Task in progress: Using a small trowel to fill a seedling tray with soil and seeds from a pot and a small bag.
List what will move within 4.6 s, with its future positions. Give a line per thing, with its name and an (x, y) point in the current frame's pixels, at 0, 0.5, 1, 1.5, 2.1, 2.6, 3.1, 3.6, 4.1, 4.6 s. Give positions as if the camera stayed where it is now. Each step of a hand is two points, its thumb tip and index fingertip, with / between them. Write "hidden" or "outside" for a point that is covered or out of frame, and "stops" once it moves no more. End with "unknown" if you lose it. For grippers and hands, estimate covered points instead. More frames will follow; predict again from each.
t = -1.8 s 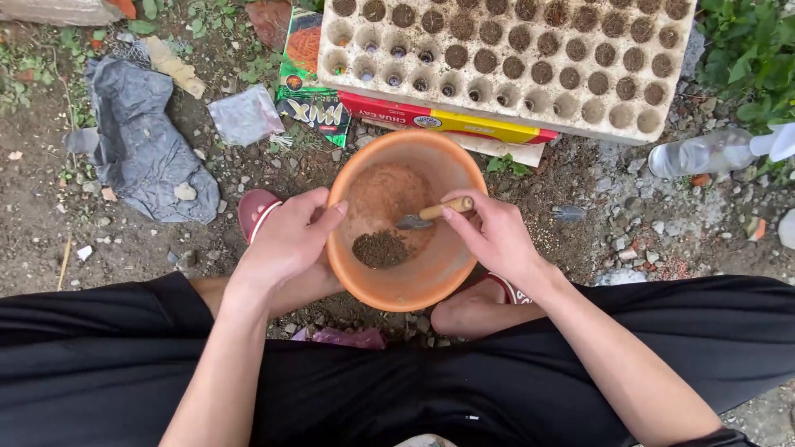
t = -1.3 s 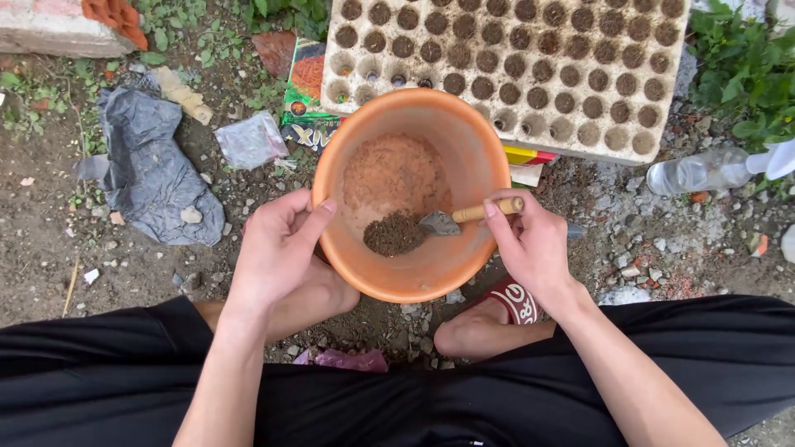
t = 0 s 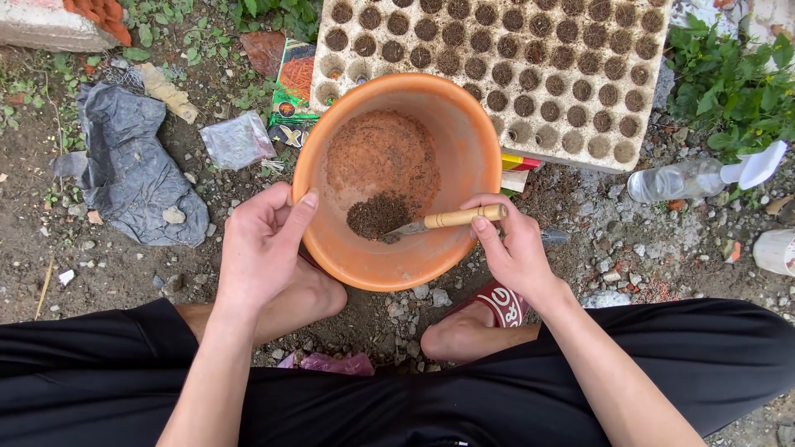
orange plastic pot: (396, 183) (384, 176) (367, 188) (226, 92) (398, 162) (396, 172) (373, 192) (380, 247) (375, 184) (391, 262)
small wooden-handled trowel: (442, 221) (428, 220) (447, 207) (494, 204) (470, 180) (445, 205) (443, 217) (456, 218) (449, 230) (447, 220)
left hand: (313, 201)/(310, 233) (309, 196)/(307, 231) (294, 194)/(298, 216) (159, 164)/(171, 169) (310, 190)/(316, 214) (317, 196)/(318, 223) (283, 210)/(298, 218) (293, 230)/(289, 253) (281, 205)/(289, 225) (317, 236)/(321, 258)
right hand: (481, 216)/(468, 206) (474, 197)/(453, 202) (503, 184)/(477, 197) (507, 197)/(510, 193) (502, 188)/(500, 179) (464, 233)/(458, 217) (457, 245)/(459, 222) (468, 238)/(465, 222) (459, 249)/(462, 231) (460, 243)/(460, 217)

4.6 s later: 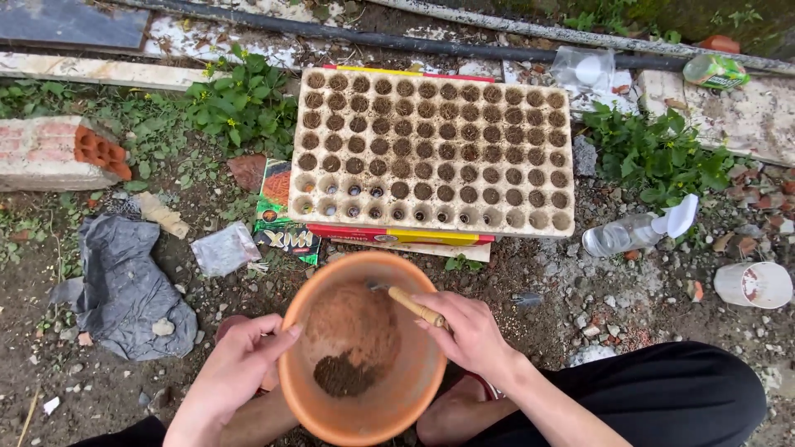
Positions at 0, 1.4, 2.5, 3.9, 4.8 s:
orange plastic pot: (363, 348) (352, 280) (347, 278) (333, 331) (336, 333)
small wooden-handled trowel: (406, 302) (399, 299) (397, 308) (428, 188) (401, 170)
left hand: (292, 332)/(297, 353) (286, 302)/(283, 334) (281, 300)/(280, 332) (271, 330)/(259, 362) (278, 329)/(263, 363)
right hand: (421, 322)/(417, 298) (423, 292)/(413, 288) (432, 285)/(417, 291) (468, 180)/(456, 183) (416, 156)/(414, 162)

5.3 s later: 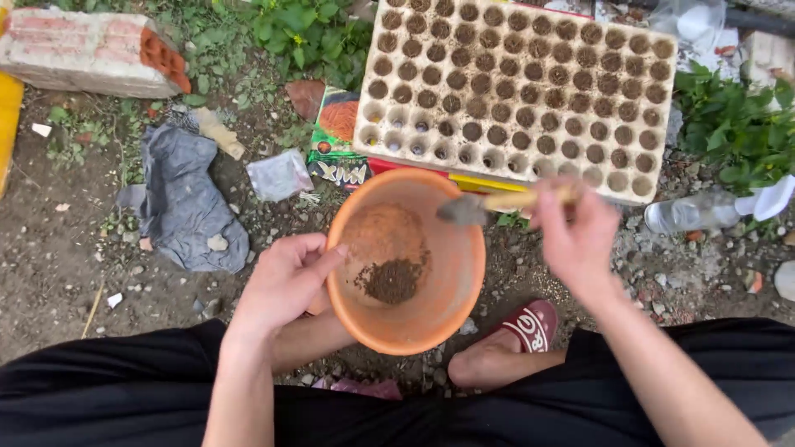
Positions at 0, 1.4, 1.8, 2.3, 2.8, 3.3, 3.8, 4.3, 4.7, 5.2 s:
orange plastic pot: (405, 261) (425, 228) (425, 226) (427, 226) (425, 224) (413, 232) (413, 234) (407, 209) (410, 207) (413, 210)
small wooden-handled trowel: (502, 202) (459, 238) (443, 262) (444, 255) (444, 261) (466, 241) (468, 244) (461, 235) (460, 234) (448, 234)
left hand: (342, 257)/(333, 284) (352, 235)/(353, 258) (350, 232)/(351, 257) (349, 233)/(350, 257) (348, 231)/(349, 255) (338, 239)/(334, 264) (339, 233)/(341, 259) stops
right hand: (544, 186)/(539, 190) (469, 272)/(462, 256) (460, 289)/(450, 277) (459, 289)/(451, 273) (463, 290)/(452, 274) (486, 238)/(482, 233) (488, 238)/(487, 233) (491, 242)/(484, 231) (477, 249)/(474, 235) (467, 267)/(460, 252)

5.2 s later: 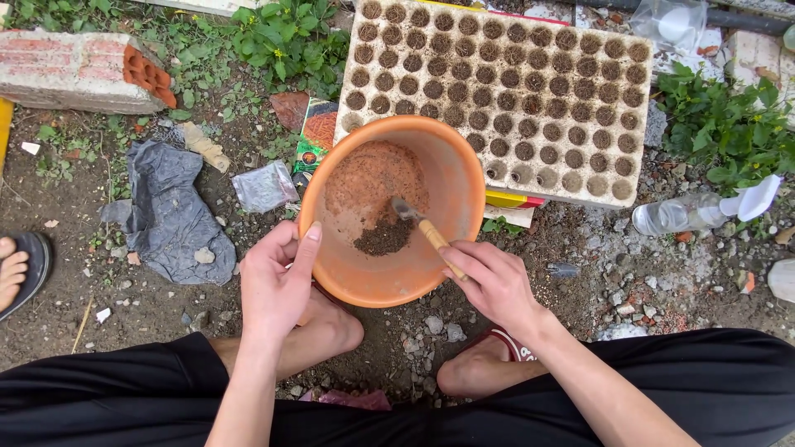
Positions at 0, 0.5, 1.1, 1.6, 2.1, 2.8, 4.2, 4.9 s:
orange plastic pot: (391, 211) (391, 215) (401, 247) (411, 246) (404, 234) (398, 222) (400, 223) (399, 215)
small wooden-handled trowel: (430, 233) (447, 248) (449, 265) (464, 249) (437, 254) (429, 258) (438, 257) (451, 242)
left hand: (317, 230)/(322, 258) (312, 234)/(324, 241) (324, 244)/(330, 267) (331, 246)/(339, 260) (321, 242)/(330, 258) (312, 235)/(325, 246) (314, 240)/(328, 250) (311, 231)/(324, 251)
right hand: (449, 266)/(442, 251) (451, 277)/(453, 259) (450, 281)/(453, 265) (471, 255)/(475, 244) (454, 273)/(450, 260) (443, 290)/(440, 274) (448, 293)/(448, 281) (474, 261)/(466, 248)

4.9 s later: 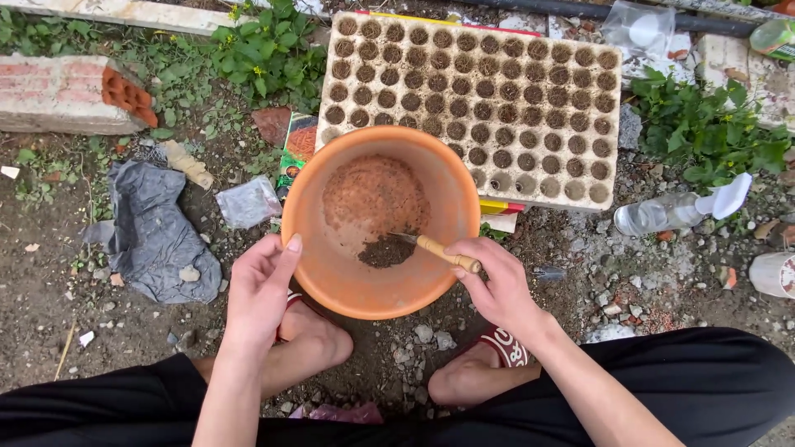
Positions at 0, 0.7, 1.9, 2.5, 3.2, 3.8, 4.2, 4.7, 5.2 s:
orange plastic pot: (380, 222) (380, 228) (384, 229) (383, 227) (372, 226) (365, 274) (377, 286) (383, 293) (380, 293)
small wooden-handled trowel: (432, 247) (424, 260) (447, 241) (424, 254) (406, 262) (445, 222) (475, 174) (468, 136) (463, 116)
left hand: (294, 241)/(308, 261) (297, 244)/(308, 264) (308, 244)/(315, 268) (307, 241)/(311, 270) (306, 241)/(309, 270) (298, 268)/(288, 297) (315, 278)/(309, 301) (324, 283)/(315, 307) (326, 284)/(320, 307)
right hand: (456, 265)/(447, 252) (453, 268)/(439, 258) (466, 245)/(461, 235) (453, 255)/(440, 248) (443, 255)/(428, 252) (500, 215)/(479, 218) (533, 175)/(514, 186) (497, 123)/(485, 132) (487, 109)/(478, 108)

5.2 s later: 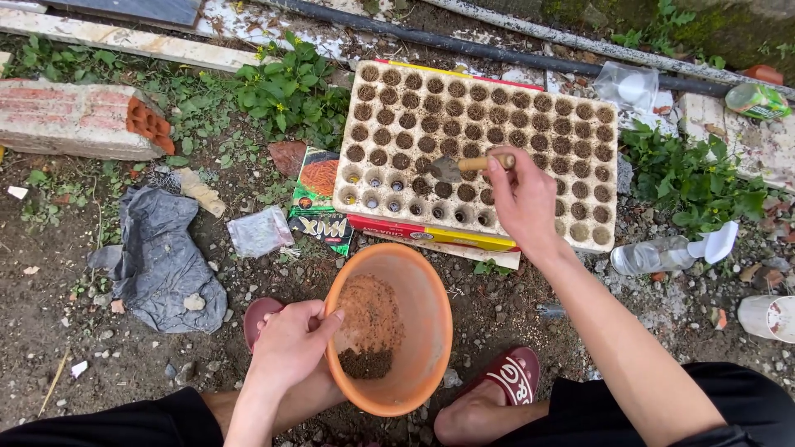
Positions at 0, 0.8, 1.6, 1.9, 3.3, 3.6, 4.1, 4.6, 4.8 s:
orange plastic pot: (388, 329) (401, 337) (400, 333) (399, 332) (391, 348) stops
small wooden-handled trowel: (471, 164) (458, 197) (472, 185) (465, 178) (487, 154) (448, 163) (432, 174) (440, 174) (439, 179)
left hand: (335, 319)/(328, 342) (354, 323)/(341, 346) (354, 320)/(338, 344) (356, 319)/(337, 342) (355, 307)/(339, 298) (355, 306)/(340, 298) (356, 306)/(345, 298) (356, 306)/(343, 296) (358, 306)/(341, 291)
right hand: (492, 159)/(484, 158) (464, 201)/(466, 188) (512, 180)/(501, 173) (506, 171)/(493, 166) (461, 167)/(466, 156) (439, 168)/(440, 167) (417, 180)/(426, 181) (423, 178)/(430, 184) (422, 182)/(433, 192)

